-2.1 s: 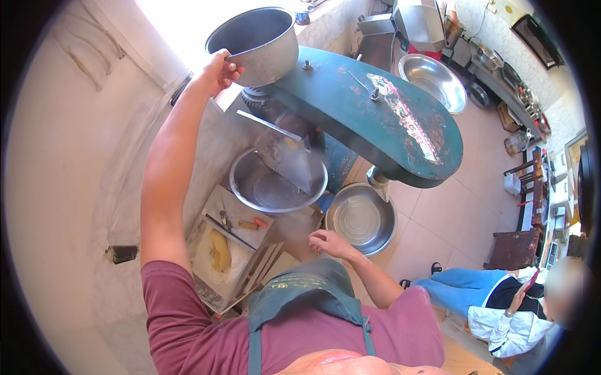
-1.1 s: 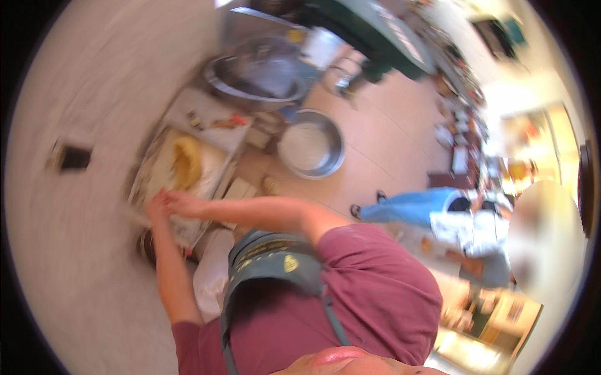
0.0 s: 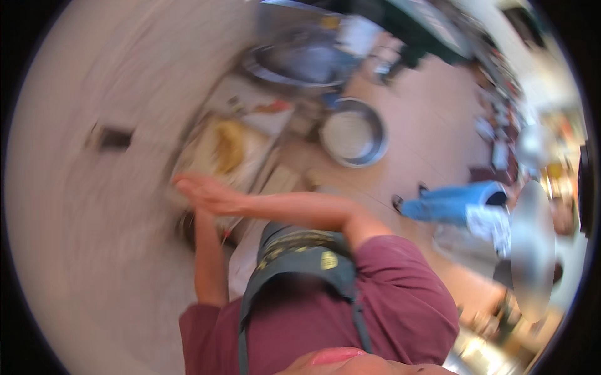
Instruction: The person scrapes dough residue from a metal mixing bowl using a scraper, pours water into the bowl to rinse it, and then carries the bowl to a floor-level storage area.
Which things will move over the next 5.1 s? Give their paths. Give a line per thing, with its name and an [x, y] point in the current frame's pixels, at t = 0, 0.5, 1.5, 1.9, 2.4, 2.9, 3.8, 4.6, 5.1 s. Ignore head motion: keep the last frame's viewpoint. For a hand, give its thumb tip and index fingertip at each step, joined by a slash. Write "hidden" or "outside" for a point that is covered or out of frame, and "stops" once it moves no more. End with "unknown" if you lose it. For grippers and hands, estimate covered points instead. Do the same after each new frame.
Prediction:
yellow dough lump: [227, 145] [227, 145] [232, 138] [232, 146] [225, 143] [217, 144] [218, 167] stops
left hand: [184, 180]/[188, 172] [233, 209]/[229, 198] [243, 157]/[239, 143] [234, 161]/[230, 149] [244, 160]/[242, 150] [232, 170]/[228, 159] [214, 195]/[207, 186] [213, 186]/[227, 177] [210, 201]/[222, 188]
right hand: [182, 190]/[177, 185] [281, 197]/[277, 188] [317, 169]/[314, 167] [316, 162]/[313, 160] [312, 156]/[308, 153] [316, 154]/[312, 150] [309, 152]/[305, 149] [238, 178]/[216, 179] [242, 186]/[222, 186]

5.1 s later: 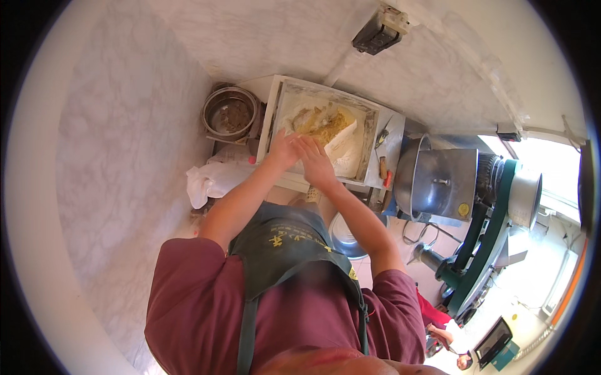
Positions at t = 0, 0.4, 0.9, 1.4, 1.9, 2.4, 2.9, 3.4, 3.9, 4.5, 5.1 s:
steel mixing bowl with handles: [231, 114] [231, 114] [231, 114] [231, 114] [231, 114] [226, 110] [202, 128] [259, 142] [312, 162] [331, 131] [329, 135]
left hand: [285, 128]/[299, 134] [289, 125]/[300, 124] [286, 114]/[293, 113] [270, 146]/[293, 147] [217, 146]/[221, 150] [224, 132]/[229, 133] [192, 168]/[198, 169] [199, 211]/[216, 211] [279, 92]/[284, 95] [271, 94]/[281, 105] [258, 102]/[269, 113]
right hand: [312, 159]/[308, 139] [319, 151]/[317, 137] [307, 144]/[316, 127] [321, 174]/[324, 158] [312, 199]/[310, 190] [306, 224]/[303, 214] [242, 189]/[250, 176] [292, 180]/[289, 185] [324, 191]/[318, 205] [367, 146]/[351, 152] [357, 141]/[350, 152]

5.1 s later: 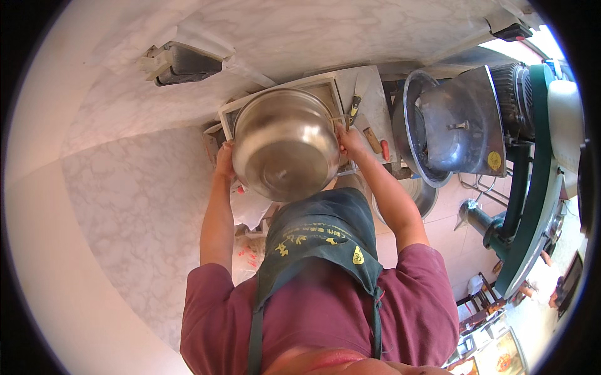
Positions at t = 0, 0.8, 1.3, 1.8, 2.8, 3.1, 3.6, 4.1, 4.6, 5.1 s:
steel mixing bowl with handles: [285, 144] [270, 135] [271, 142] [268, 160] [251, 200] [246, 209] [250, 213] [251, 216] [257, 215] [261, 214]
wooden-handled scraper: [370, 137] [370, 137] [370, 137] [370, 137] [370, 137] [367, 124] [271, 205] [251, 242] [230, 227] [258, 235]
left hand: [221, 140]/[237, 142] [229, 139]/[241, 134] [230, 141]/[242, 137] [228, 144]/[239, 139] [196, 163]/[201, 143] [190, 166]/[199, 139] [195, 168]/[208, 138] [193, 174]/[204, 140] [197, 170]/[206, 141] [202, 170]/[212, 142]
right hand: [336, 123]/[334, 137] [357, 101]/[349, 89] [344, 118]/[322, 104] [320, 133]/[308, 119] [329, 191]/[331, 185] [367, 137]/[374, 128] [287, 212]/[282, 200] [267, 245]/[252, 236] [247, 237]/[234, 223] [277, 243]/[265, 226]

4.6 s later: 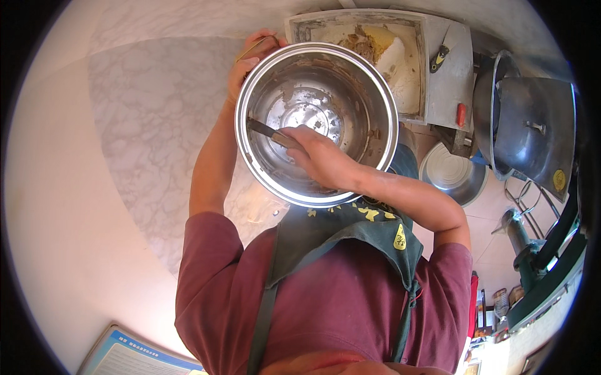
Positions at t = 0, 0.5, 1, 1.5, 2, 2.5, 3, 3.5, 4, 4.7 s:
steel mixing bowl with handles: [316, 125] [320, 125] [323, 125] [324, 122] [329, 120] [330, 120] [330, 120] [329, 117] [330, 112] [330, 108]
wooden-handled scraper: [275, 135] [310, 150] [312, 168] [330, 155] [339, 149] [322, 167] [301, 143] [319, 91] [324, 82] [368, 144]
left hand: [252, 58]/[271, 32] [258, 59]/[278, 34] [269, 55]/[291, 31] [275, 54]/[294, 34] [281, 51]/[301, 34] [285, 50]/[304, 32] [285, 52]/[303, 34] [289, 51]/[304, 33] [292, 47]/[305, 29] [281, 46]/[296, 17]
right hand: [292, 152]/[281, 131] [330, 168]/[321, 142] [334, 175]/[319, 153] [354, 177]/[343, 147] [355, 175]/[351, 145] [343, 182]/[334, 154] [315, 166]/[307, 146] [314, 97]/[319, 96] [323, 97]/[328, 96] [381, 157]/[370, 143]

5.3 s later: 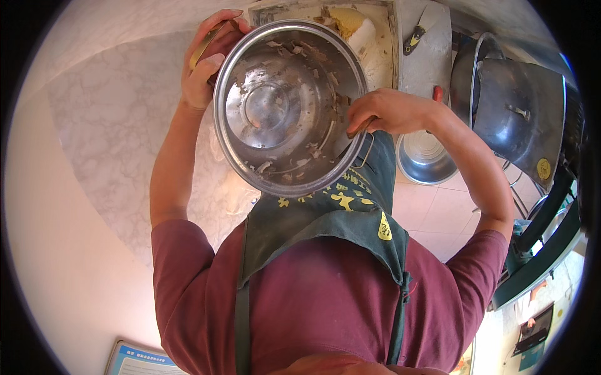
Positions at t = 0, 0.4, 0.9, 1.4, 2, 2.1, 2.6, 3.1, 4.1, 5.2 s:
wooden-handled scraper: [347, 136] [281, 154] [285, 153] [269, 156] [283, 170] [259, 148] [275, 166] [272, 176] [311, 152] [347, 135]
left hand: [219, 59]/[238, 12] [227, 65]/[232, 22] [211, 73]/[226, 24] [210, 70]/[228, 23] [211, 63]/[230, 18] [213, 63]/[233, 18] [219, 62]/[239, 15] [226, 64]/[245, 19] [234, 58]/[256, 16] [244, 50]/[265, 15]
right hand: [367, 130]/[351, 130] [304, 161]/[282, 148] [317, 156]/[294, 141] [294, 170]/[272, 152] [310, 176]/[287, 164] [285, 160]/[264, 141] [300, 173]/[287, 164] [294, 180]/[284, 169] [336, 162]/[323, 149] [376, 143]/[351, 135]

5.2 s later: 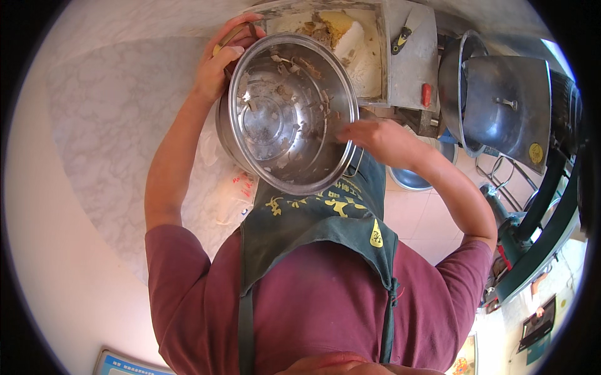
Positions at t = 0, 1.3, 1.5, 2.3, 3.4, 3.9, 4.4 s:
steel mixing bowl with handles: [289, 113] [283, 108] [287, 105] [277, 104] [278, 107] [281, 107] [283, 105]
wooden-handled scraper: [339, 137] [298, 95] [296, 95] [270, 151] [303, 141] [298, 149] [265, 84]
left hand: [239, 49]/[260, 17] [257, 34]/[271, 23] [264, 28]/[278, 20] [250, 11]/[271, 7] [235, 10]/outside [246, 11]/[271, 2] [255, 15]/[277, 7]
right hand: [368, 143]/[343, 136] [315, 114]/[313, 108] [315, 113]/[311, 105] [299, 153]/[281, 148] [306, 142]/[305, 143] [311, 139]/[305, 136] [272, 88]/[268, 91]

